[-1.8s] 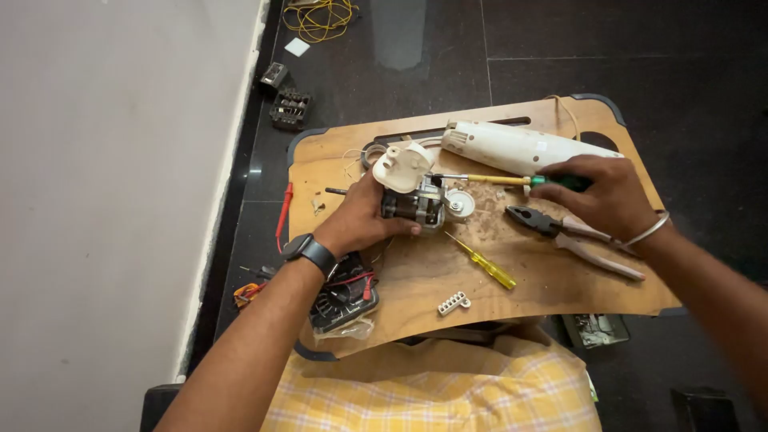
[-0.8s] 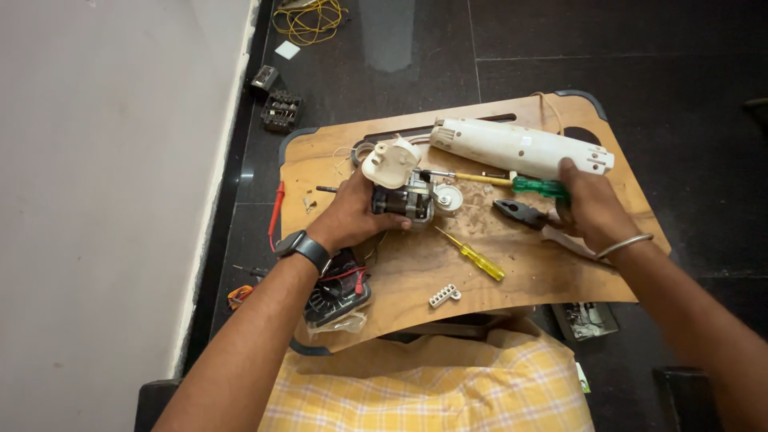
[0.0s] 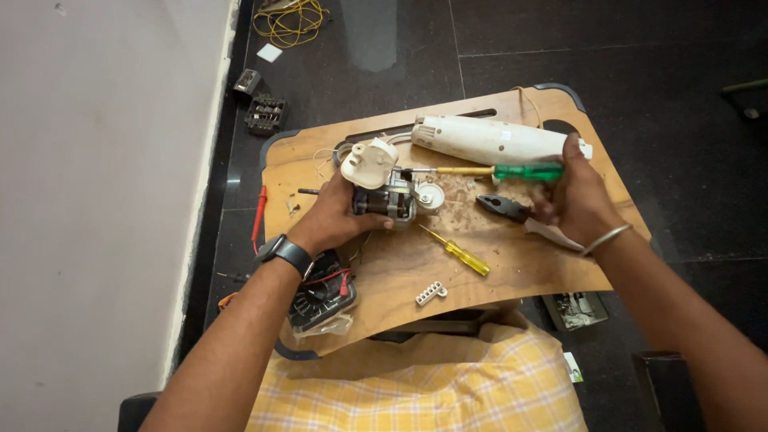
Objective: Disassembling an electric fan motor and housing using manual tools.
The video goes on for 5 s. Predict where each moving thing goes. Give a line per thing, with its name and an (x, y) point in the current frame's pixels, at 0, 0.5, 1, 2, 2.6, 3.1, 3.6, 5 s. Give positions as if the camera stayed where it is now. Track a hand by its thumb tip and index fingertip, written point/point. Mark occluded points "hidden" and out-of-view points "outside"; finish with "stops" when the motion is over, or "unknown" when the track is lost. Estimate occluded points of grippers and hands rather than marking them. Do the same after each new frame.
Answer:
green-handled screwdriver: (490, 172) (494, 181) (490, 175) (489, 183) (484, 184) (464, 194) (428, 219) (428, 219)
right hand: (570, 140)/(533, 175) (552, 170)/(531, 187) (543, 167)/(530, 171) (560, 167)/(534, 189) (522, 192)/(519, 187) (490, 205)/(489, 205) (439, 169)/(440, 166) (412, 169)/(412, 167)

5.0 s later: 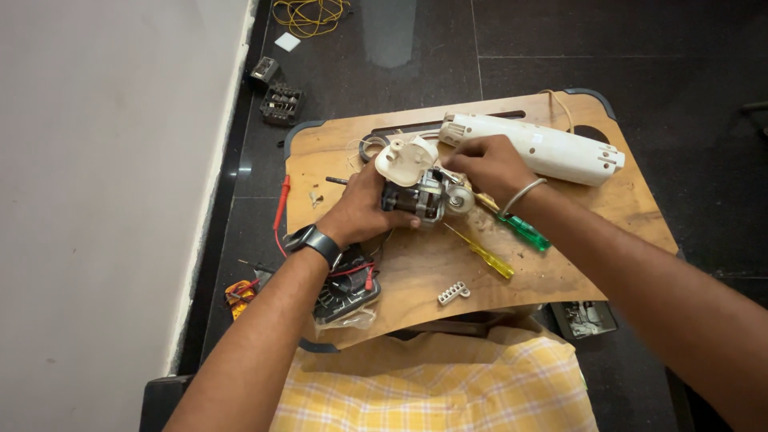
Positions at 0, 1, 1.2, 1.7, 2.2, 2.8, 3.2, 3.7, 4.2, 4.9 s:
green-handled screwdriver: (497, 212) (497, 212) (497, 212) (497, 212) (497, 212) (497, 212) (497, 212) (497, 212) (497, 212) (480, 238)
motor end cover with white plastic bracket: (401, 170) (400, 169) (400, 168) (400, 168) (399, 167) (402, 166) (400, 167) (387, 160) stops
left hand: (418, 223)/(406, 155) (419, 221)/(404, 152) (418, 222)/(403, 152) (418, 221)/(404, 150) (418, 220)/(403, 147) (411, 231)/(407, 150) (395, 224)/(407, 160) (394, 214)/(400, 154) (402, 228)/(396, 146) (420, 212)/(420, 202)
right hand: (443, 167)/(442, 165) (437, 169)/(439, 170) (446, 169)/(445, 162) (440, 169)/(439, 165) (443, 172)/(443, 169) (418, 241)/(421, 148) (421, 231)/(423, 158) (428, 228)/(429, 156) (505, 167)/(508, 166) (522, 226)/(530, 213)

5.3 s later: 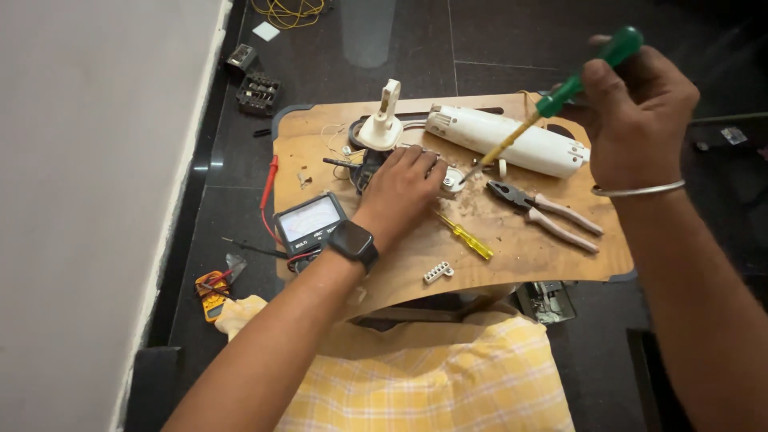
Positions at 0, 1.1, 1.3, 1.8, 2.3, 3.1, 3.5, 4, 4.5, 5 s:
green-handled screwdriver: (538, 114) (496, 136) (484, 136) (482, 146) (467, 154) (471, 145) (493, 151) (498, 142) (514, 140) (503, 133)
left hand: (428, 184)/(439, 163) (430, 189)/(442, 160) (431, 193)/(443, 162) (428, 187)/(444, 161) (432, 187)/(447, 164) (433, 191)/(448, 163) (436, 191)/(449, 163) (436, 191)/(450, 163) (447, 192)/(458, 172) (452, 189)/(454, 177)
right hand: (588, 63)/(587, 53) (540, 74)/(541, 55) (515, 80)/(527, 41) (586, 62)/(527, 71) (545, 42)/(507, 96) (538, 57)/(524, 70) (610, 46)/(533, 65) (559, 49)/(511, 72) (562, 51)/(498, 81) (555, 51)/(495, 63)

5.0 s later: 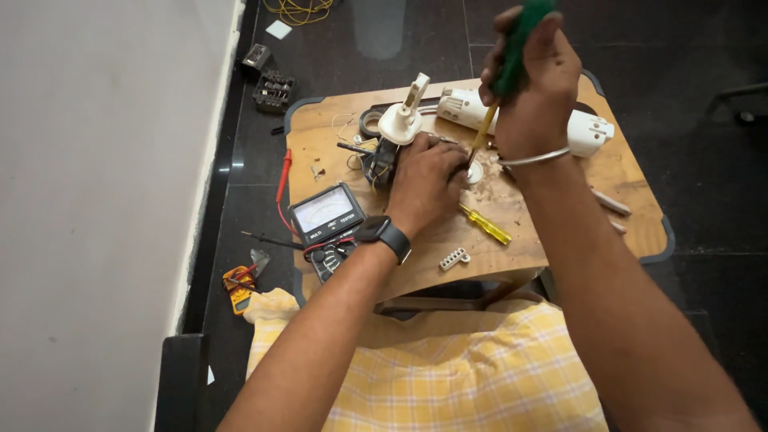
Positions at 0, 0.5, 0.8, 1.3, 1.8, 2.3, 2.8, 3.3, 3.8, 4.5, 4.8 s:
green-handled screwdriver: (496, 103) (480, 94) (502, 93) (542, 72) (549, 57) (531, 67) (558, 68) (558, 124) (541, 187) (492, 174) (492, 174)
left hand: (463, 176)/(465, 163) (462, 173)/(466, 162) (462, 174)/(465, 161) (465, 174)/(467, 159) (464, 173)/(468, 157) (464, 175)/(465, 160) (465, 165)/(465, 150) (474, 169)/(473, 155) (507, 215)/(508, 219) (390, 179)/(368, 103) (392, 197)/(386, 133)
right hand: (561, 23)/(501, 41) (546, 29)/(495, 32) (550, 34)/(532, 30) (565, 49)/(534, 27) (624, 38)/(541, 17) (594, 2)/(521, 21) outside/(580, 4) (487, 135)/(497, 141) (476, 176)/(498, 171) (475, 188)/(471, 140) (444, 214)/(456, 141)

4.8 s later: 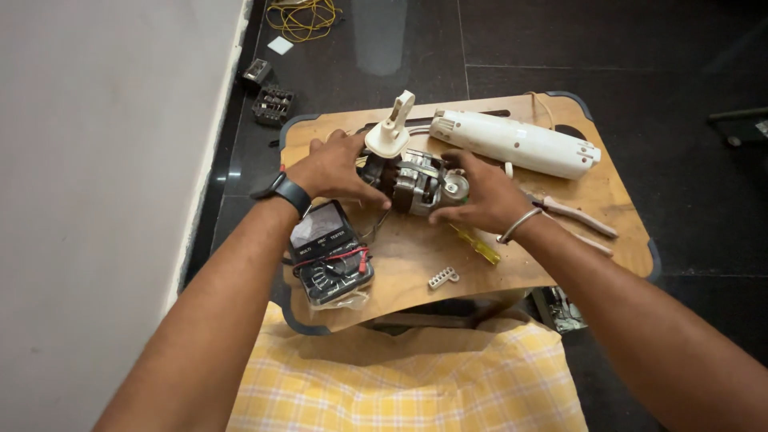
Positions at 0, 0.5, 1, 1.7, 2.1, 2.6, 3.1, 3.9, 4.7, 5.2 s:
metal fan motor: (415, 184) (418, 179) (412, 182) (409, 183) (411, 181) (425, 176) (436, 171) (477, 140) (512, 120) (485, 123)
motor end cover with white plastic bracket: (384, 149) (384, 146) (374, 152) (377, 154) (378, 159) (383, 148) (368, 139) (342, 105) (383, 148) (400, 199)
left hand: (380, 210)/(375, 146) (386, 193)/(382, 142) (384, 206)/(370, 142) (370, 213)/(376, 151) (363, 214)/(381, 155) (377, 197)/(384, 143) (370, 190)/(370, 144) (359, 165)/(348, 114) (364, 190)/(374, 122) (370, 197)/(390, 167)
right hand: (431, 228)/(445, 155) (442, 196)/(451, 174) (439, 195)/(448, 180) (406, 223)/(403, 135) (408, 212)/(411, 150) (420, 207)/(428, 136) (426, 202)/(435, 131) (464, 176)/(490, 113) (490, 142)/(534, 89) (470, 148)/(504, 82)

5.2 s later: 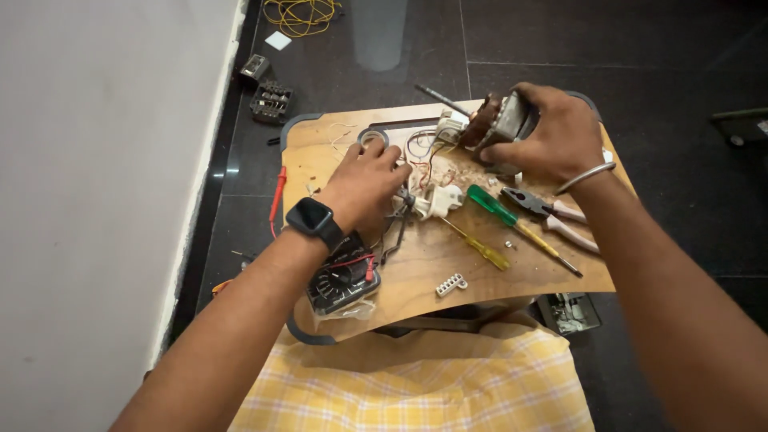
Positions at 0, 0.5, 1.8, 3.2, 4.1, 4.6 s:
metal fan motor: (500, 126) (460, 158) (451, 225) (446, 237) (451, 230) (451, 228)
motor end cover with white plastic bracket: (415, 204) hidden (374, 196) stops
left hand: (384, 201)/(405, 172) (443, 210)/(457, 121) (436, 262)/(442, 204) (436, 270)/(441, 206) (431, 263)/(439, 195) (433, 262)/(442, 192)
right hand: (490, 153)/(526, 86) (449, 197)/(465, 130) (454, 276)/(465, 194) (454, 281)/(452, 198) (470, 281)/(464, 190) (476, 274)/(466, 186)

